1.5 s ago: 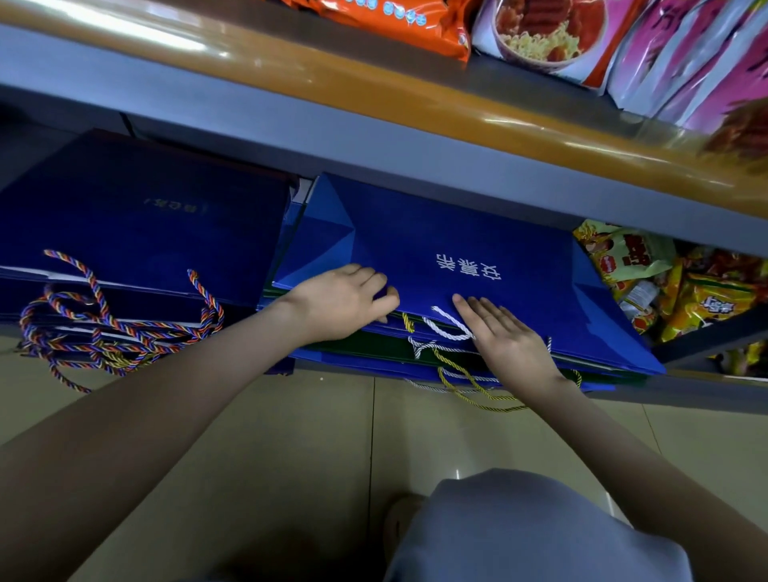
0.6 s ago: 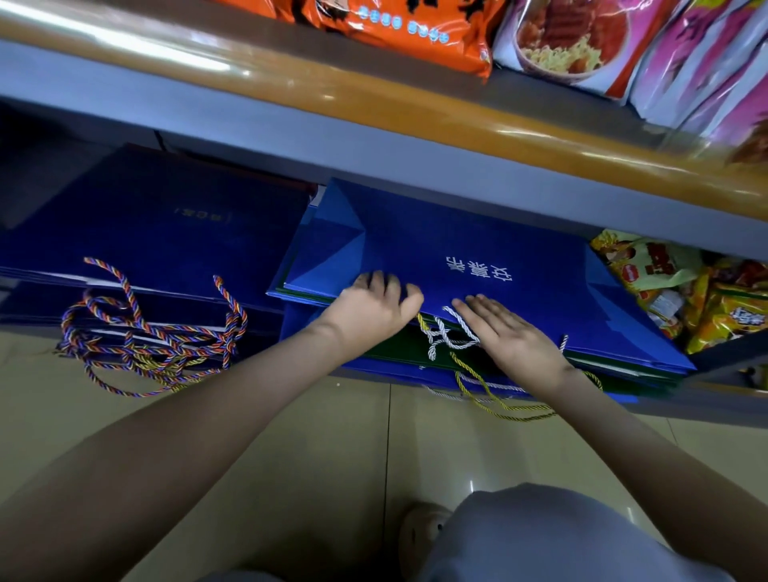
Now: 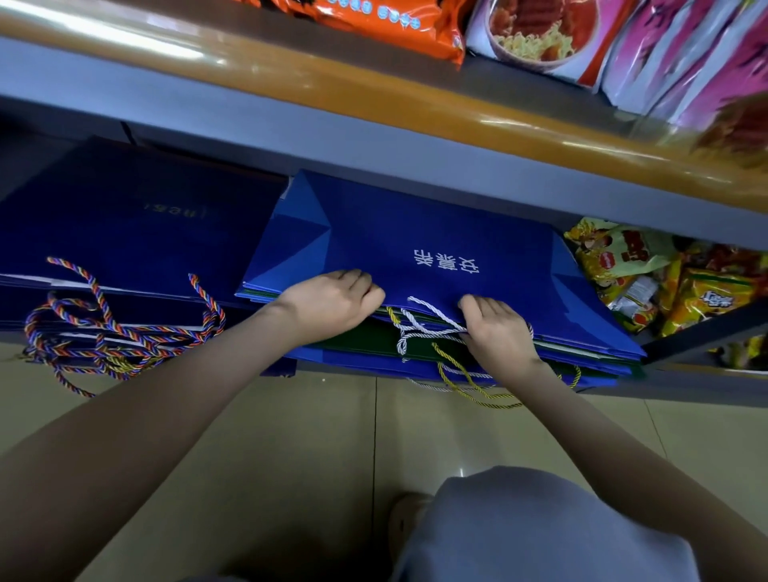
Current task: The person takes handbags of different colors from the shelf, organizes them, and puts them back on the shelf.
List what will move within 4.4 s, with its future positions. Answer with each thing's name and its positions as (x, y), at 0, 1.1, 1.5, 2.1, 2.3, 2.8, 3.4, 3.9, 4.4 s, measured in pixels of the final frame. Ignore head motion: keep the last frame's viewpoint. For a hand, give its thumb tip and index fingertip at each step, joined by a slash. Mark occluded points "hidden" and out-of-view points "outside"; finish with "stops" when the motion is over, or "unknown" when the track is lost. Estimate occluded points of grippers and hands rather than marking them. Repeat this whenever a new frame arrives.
stack of bright blue paper bags with white lettering: (442, 260) (468, 278) (459, 267) (461, 261) (462, 258) (459, 248) (459, 258) stops
left hand: (335, 296)/(363, 291) (390, 361)/(392, 310) (387, 330)/(393, 290) (387, 335)/(411, 287) (357, 310)/(393, 273) (321, 296)/(327, 260) (277, 296)/(278, 280) (307, 236)/(287, 239) (347, 283)/(325, 254)
right hand: (470, 341)/(467, 312) (464, 363)/(468, 306) (457, 356)/(450, 296) (479, 343)/(467, 295) (482, 341)/(468, 291) (430, 327)/(399, 273) (363, 326)/(348, 246) (377, 327)/(352, 272) (367, 334)/(356, 280)

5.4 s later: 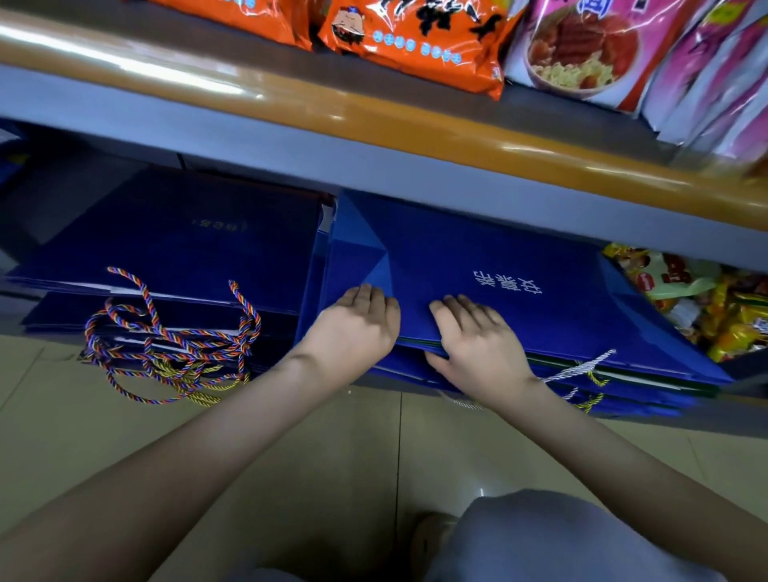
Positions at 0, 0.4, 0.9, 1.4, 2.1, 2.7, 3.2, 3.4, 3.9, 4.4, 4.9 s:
stack of bright blue paper bags with white lettering: (502, 284) (471, 294) (483, 280) (499, 269) (502, 294) (504, 291) (515, 279) (514, 278) (506, 286) (517, 281) (528, 256)
left hand: (349, 326)/(367, 309) (345, 338)/(350, 315) (355, 334)/(362, 292) (373, 298)/(375, 262) (366, 346)/(388, 322) (373, 345)/(398, 321) (357, 311)/(401, 285) (362, 310)/(402, 282) (412, 348)/(435, 316) (403, 320)/(442, 291) (444, 285)/(460, 228)
right hand: (435, 356)/(446, 309) (381, 368)/(397, 317) (419, 362)/(416, 306) (489, 340)/(485, 284) (496, 397)/(477, 335) (505, 384)/(492, 333) (495, 380)/(524, 329) (511, 371)/(536, 294) (523, 369)/(509, 333) (523, 392)/(520, 357) (521, 343)/(524, 304)

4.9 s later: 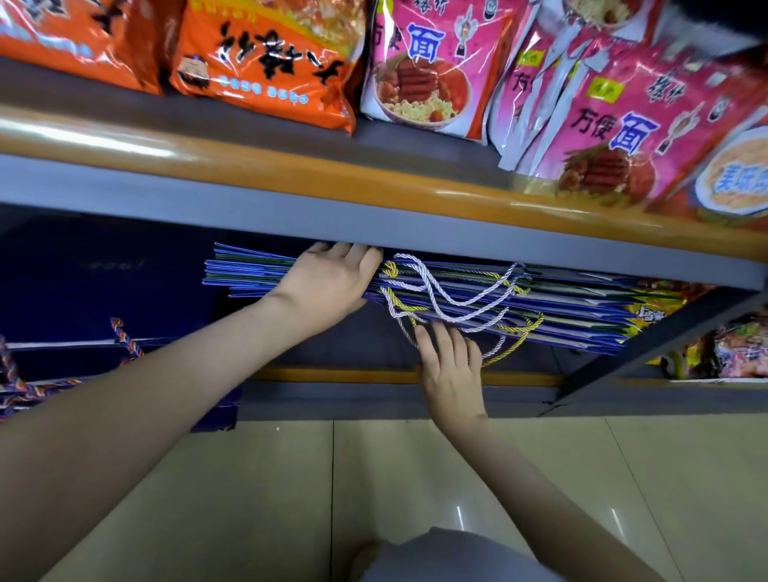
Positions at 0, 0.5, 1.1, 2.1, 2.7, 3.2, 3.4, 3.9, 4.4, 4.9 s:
stack of bright blue paper bags with white lettering: (422, 272) (419, 282) (427, 279) (417, 284) (415, 291) (413, 285) (414, 288) (413, 286) (411, 292) (407, 304)
left hand: (348, 308)/(353, 253) (330, 329)/(360, 280) (338, 289)/(419, 284) (367, 322)/(408, 270) (328, 343)/(371, 301) (323, 350)/(360, 297) (333, 362)/(380, 298) (410, 311)/(413, 316) (414, 337)/(414, 338) (397, 381)/(435, 355)
right hand: (432, 356)/(425, 319) (438, 370)/(429, 364) (438, 388)/(429, 345) (432, 361)/(420, 315) (405, 449)/(384, 426) (519, 365)/(462, 369) (511, 361)/(466, 368) (522, 343)/(467, 334) (457, 376)/(469, 299) (452, 359)/(448, 343)

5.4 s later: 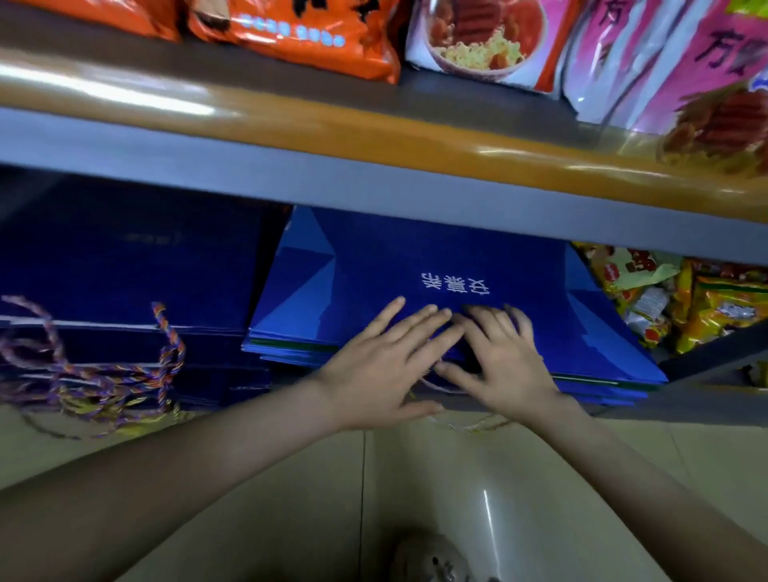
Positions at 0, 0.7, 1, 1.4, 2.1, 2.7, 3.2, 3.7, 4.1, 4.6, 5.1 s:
stack of dark navy paper bags with multicolored rope handles: (126, 269) outside outside outside outside outside outside outside outside outside outside
left hand: (443, 398)/(451, 319) (99, 363)/(118, 329) (105, 367)/(117, 326) (134, 394)/(148, 347) (94, 341)/(130, 311) (128, 345)/(143, 296) (2, 395)/outside (18, 361)/outside outside (54, 332)/(54, 281) (181, 348)/(167, 277)
right hand: (436, 359)/(456, 320) (138, 402)/(116, 310) (152, 393)/(132, 320) (180, 412)/(185, 301) (204, 417)/(195, 308) (256, 393)/(244, 309) (7, 382)/(15, 265) (64, 362)/(58, 305) (94, 318)/(95, 249) (135, 358)/(152, 285) (242, 344)/(260, 288)

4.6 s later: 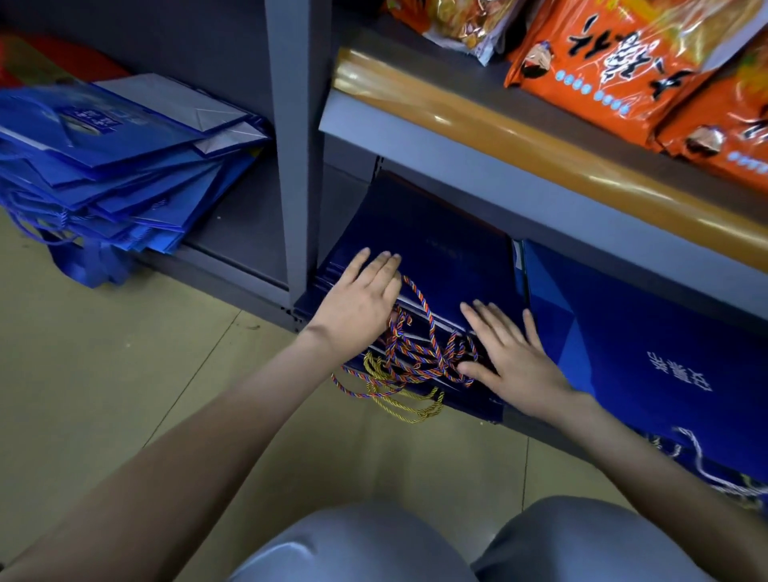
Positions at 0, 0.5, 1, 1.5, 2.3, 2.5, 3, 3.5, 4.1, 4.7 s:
stack of dark navy paper bags with multicolored rope handles: (425, 269) (426, 268) (431, 264) (433, 295) (438, 293) (451, 293) (459, 297) (461, 291) (460, 282) (448, 270)
left hand: (385, 313)/(389, 272) (459, 352)/(463, 292) (414, 309)/(429, 294) (437, 403)/(451, 347) (366, 337)/(394, 304) (389, 320)/(415, 299) (390, 368)/(367, 277) (400, 362)/(372, 278) (388, 331)/(377, 278) (384, 274)/(340, 224)
right hand: (459, 358)/(469, 300) (505, 364)/(520, 320) (488, 366)/(538, 284) (498, 366)/(527, 324) (507, 356)/(524, 311) (461, 385)/(474, 301) (501, 385)/(498, 325) (496, 383)/(499, 324) (471, 365)/(479, 299) (448, 326)/(436, 251)

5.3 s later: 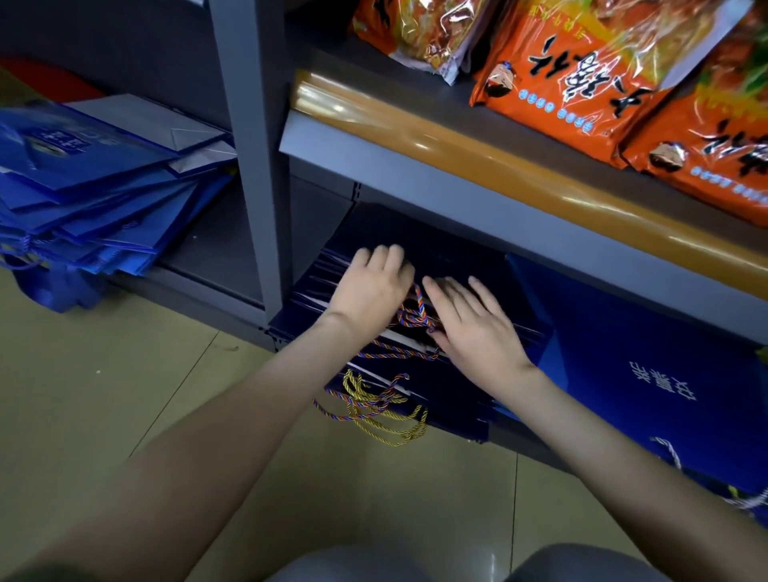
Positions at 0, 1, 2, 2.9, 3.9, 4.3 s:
stack of dark navy paper bags with multicolored rope handles: (426, 287) (428, 278) (427, 282) (410, 293) (408, 287) (407, 277)
left hand: (381, 300)/(389, 278) (364, 290)/(377, 268) (373, 278)/(390, 247) (407, 358)/(393, 330) (319, 333)/(373, 307) (343, 319)/(387, 292)
right hand: (440, 334)/(435, 279) (477, 356)/(447, 330) (472, 320)/(469, 263) (464, 364)/(457, 309) (435, 396)/(438, 343) (424, 382)/(396, 326)

